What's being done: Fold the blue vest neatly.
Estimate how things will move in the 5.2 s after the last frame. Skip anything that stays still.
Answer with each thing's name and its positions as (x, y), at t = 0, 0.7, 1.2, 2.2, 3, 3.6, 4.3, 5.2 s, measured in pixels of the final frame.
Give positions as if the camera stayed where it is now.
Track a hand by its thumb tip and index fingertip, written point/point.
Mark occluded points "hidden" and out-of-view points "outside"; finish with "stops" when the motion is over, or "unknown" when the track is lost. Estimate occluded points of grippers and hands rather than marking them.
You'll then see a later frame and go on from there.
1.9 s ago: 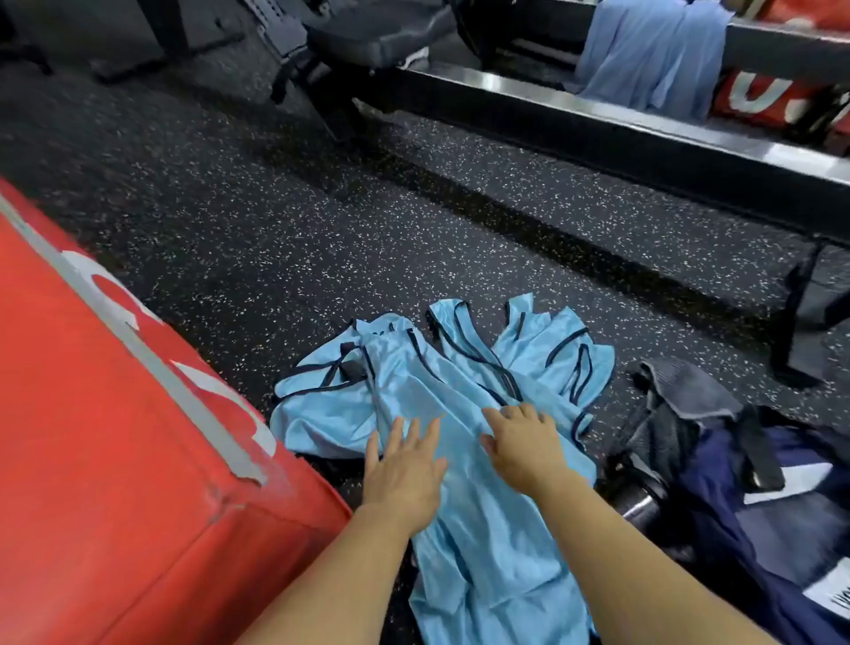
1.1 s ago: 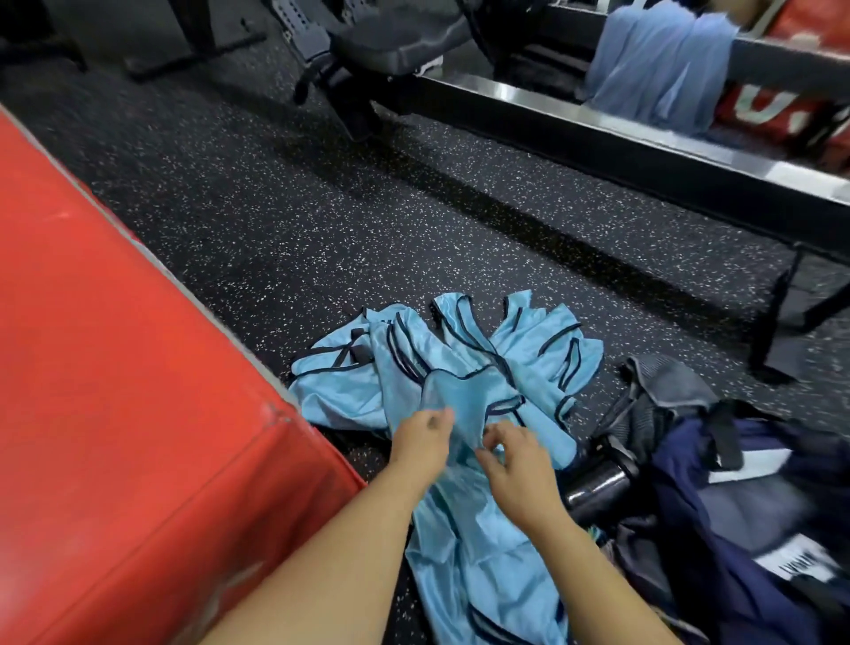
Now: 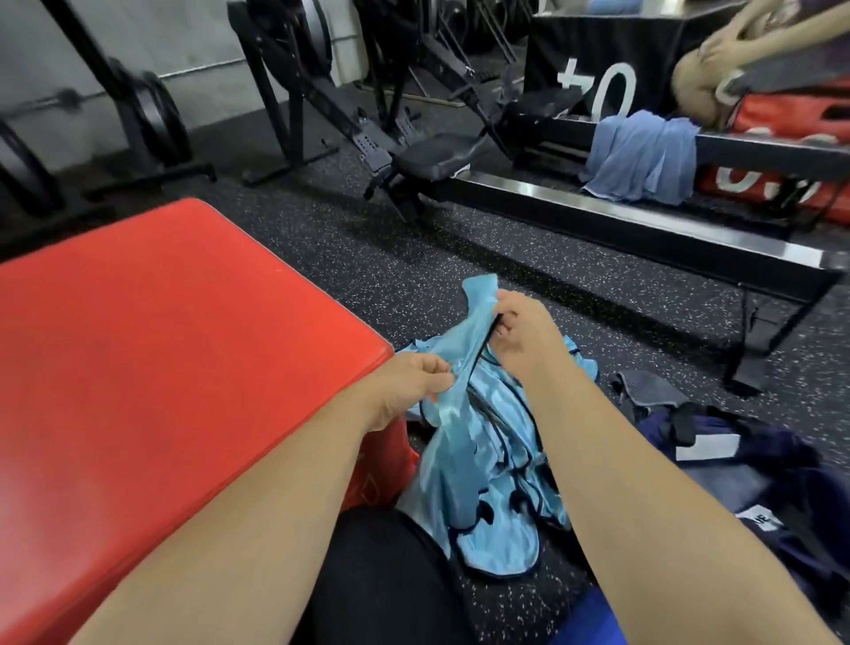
light blue vest with black trim: (458, 432) (449, 417) (455, 406) (439, 400) (428, 368) (447, 384) (460, 332) (401, 246)
left hand: (453, 386)/(457, 389) (431, 301)/(425, 297) (435, 260)/(424, 281) (432, 305)/(408, 309) (326, 286)/(323, 290) (313, 185)/(312, 178) (334, 141)/(341, 149) (287, 134)/(305, 139)
right hand: (490, 311)/(491, 290) (460, 309)/(462, 292) (456, 303)/(449, 276) (435, 294)/(457, 301) (529, 255)/(547, 272) (546, 194)/(577, 192) (553, 160)/(548, 143) (504, 153)/(498, 154)

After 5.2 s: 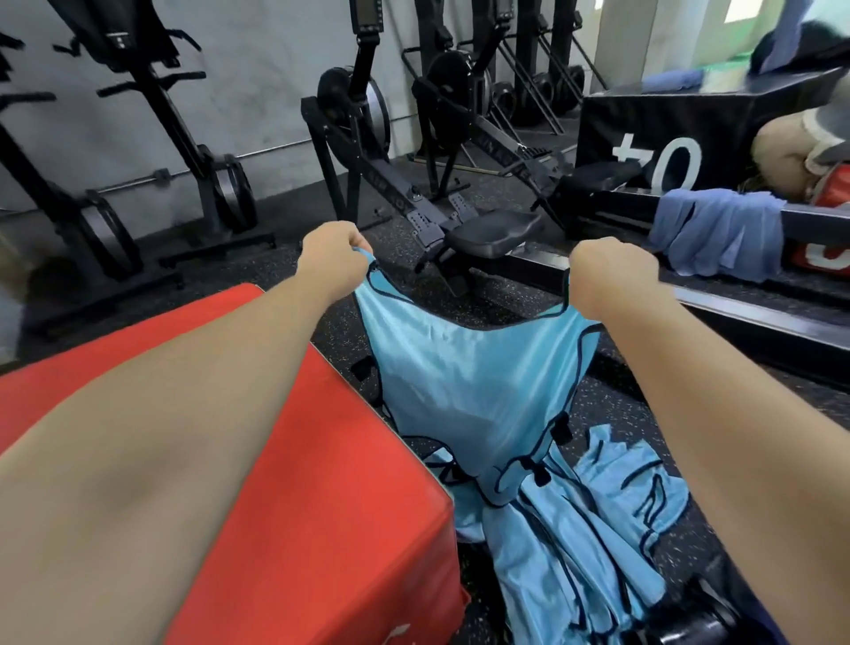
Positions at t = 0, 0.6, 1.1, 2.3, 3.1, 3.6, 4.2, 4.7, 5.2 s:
light blue vest with black trim: (471, 386) (428, 373) (230, 433) (86, 552) (42, 550) outside outside outside outside
left hand: (348, 252)/(366, 257) (305, 220)/(307, 226) (23, 410)/(16, 416) outside outside outside outside outside outside
right hand: (597, 278)/(590, 277) (508, 241)/(524, 243) (116, 538)/(102, 555) outside outside/(36, 563) (259, 507)/(299, 483) (325, 499)/(333, 462) (288, 482)/(281, 473) (327, 509)/(311, 501)

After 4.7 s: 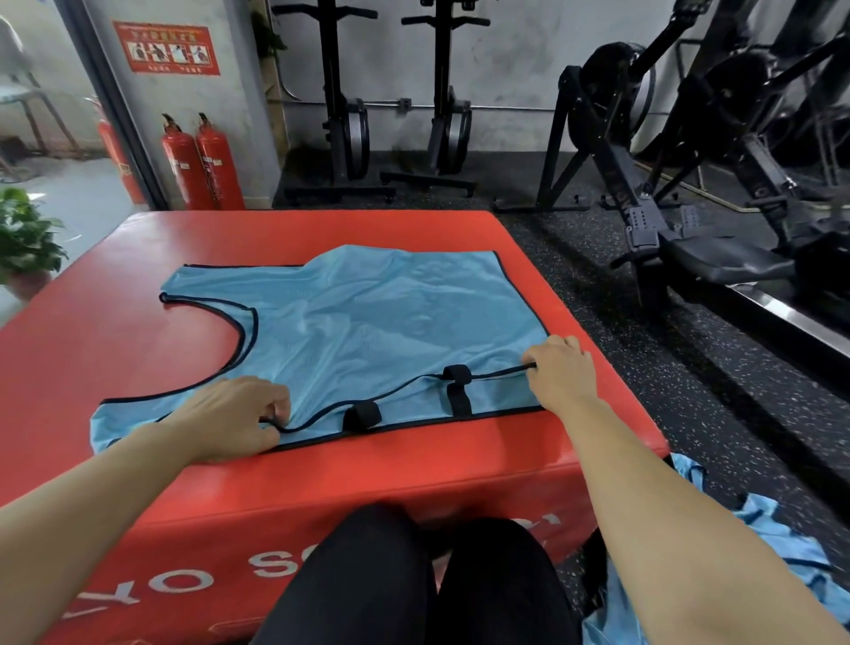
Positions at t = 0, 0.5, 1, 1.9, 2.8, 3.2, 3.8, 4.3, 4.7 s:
light blue vest with black trim: (365, 339) (368, 349) (382, 352) (416, 388) (410, 412) (403, 414) (423, 356) (421, 350) (421, 363)
left hand: (270, 433)/(278, 426) (248, 442)/(246, 435) (386, 430)/(353, 369) (377, 295)/(368, 276) (348, 341)/(354, 320) (342, 307)/(341, 307) (351, 225)/(353, 233) (422, 293)/(407, 268) (407, 345)/(391, 305)
right hand: (533, 363)/(524, 355) (562, 395)/(546, 385) (491, 398)/(527, 360) (509, 299)/(515, 295) (536, 347)/(535, 337) (522, 345)/(510, 334) (556, 255)/(555, 255) (473, 289)/(492, 263) (486, 317)/(509, 299)

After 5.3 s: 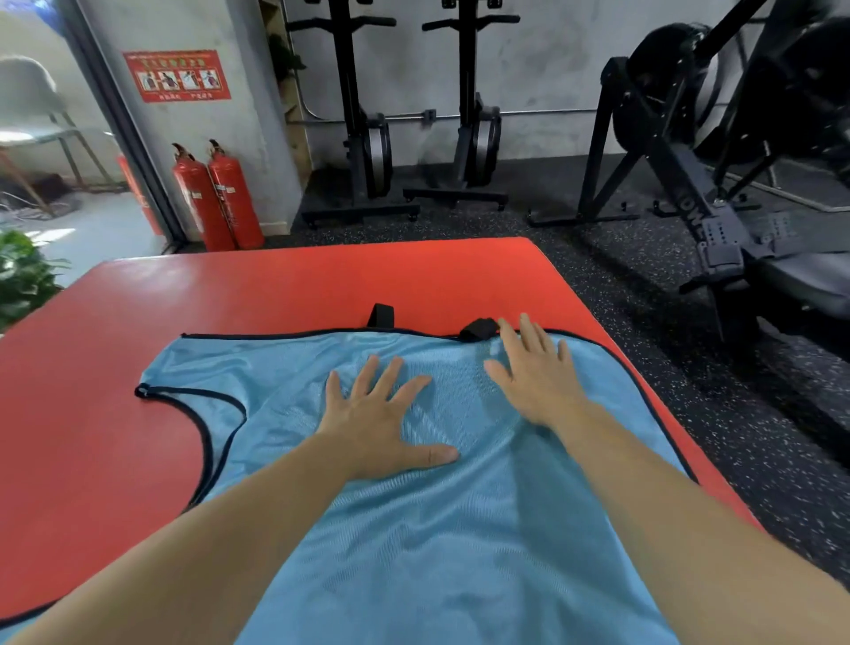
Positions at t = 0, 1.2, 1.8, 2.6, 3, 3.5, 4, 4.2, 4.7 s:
light blue vest with black trim: (432, 485) (397, 509) (389, 539) (383, 551) (393, 543) (394, 527) (390, 534) (415, 505) (409, 489)
left hand: (455, 454)/(427, 372) (297, 587)/(287, 480) outside outside outside/(237, 606) (370, 570)/(341, 467) (326, 403)/(300, 377) (327, 366)/(327, 342) (302, 369)/(297, 361)
right hand: (490, 356)/(502, 316) (603, 548)/(627, 474) outside outside/(570, 637) outside/(566, 596) (441, 582)/(484, 481) (475, 412)/(501, 384) (512, 368)/(511, 361) (532, 361)/(536, 356)

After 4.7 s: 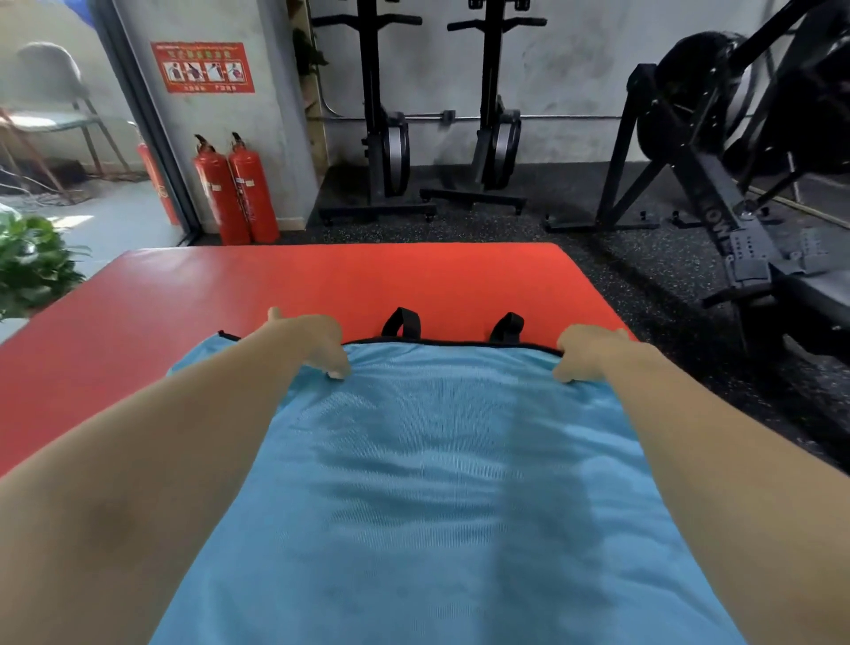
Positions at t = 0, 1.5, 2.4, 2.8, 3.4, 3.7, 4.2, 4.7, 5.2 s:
light blue vest with black trim: (438, 499) outside (434, 632) (465, 575) (467, 590) (461, 635) outside outside outside
left hand: (333, 370)/(326, 361) outside outside/(373, 564) (432, 630)/(423, 528) outside/(114, 636) outside outside outside outside
right hand: (568, 372)/(572, 367) outside outside/(637, 570) (655, 594)/(652, 511) (683, 629)/(682, 538) (645, 639)/(608, 551) outside outside outside

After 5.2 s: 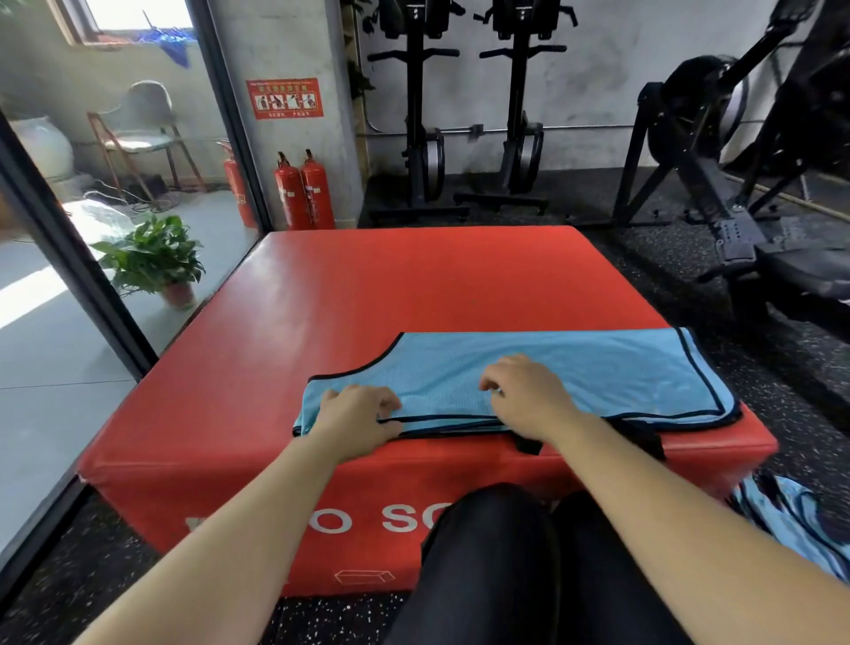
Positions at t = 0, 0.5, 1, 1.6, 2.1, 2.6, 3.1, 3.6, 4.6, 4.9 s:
light blue vest with black trim: (518, 379) (514, 382) (501, 385) (501, 386) (499, 392) (507, 384) (522, 383) (528, 387) (577, 380) (575, 381)
left hand: (399, 421)/(399, 404) (388, 421)/(388, 428) (459, 381)/(449, 345) (506, 384)/(492, 344) (566, 403)/(533, 350) (512, 406)/(478, 354) (412, 383)/(397, 347) (324, 408)/(312, 411) (468, 351)/(487, 349) (409, 340)/(419, 328)
right hand: (496, 387)/(482, 378) (470, 419)/(468, 420) (469, 380)/(478, 352) (585, 377)/(597, 344) (646, 351)/(658, 332) (629, 385)/(643, 353) (554, 381)/(559, 346) (433, 440)/(427, 398) (489, 375)/(523, 378) (524, 358)/(531, 358)

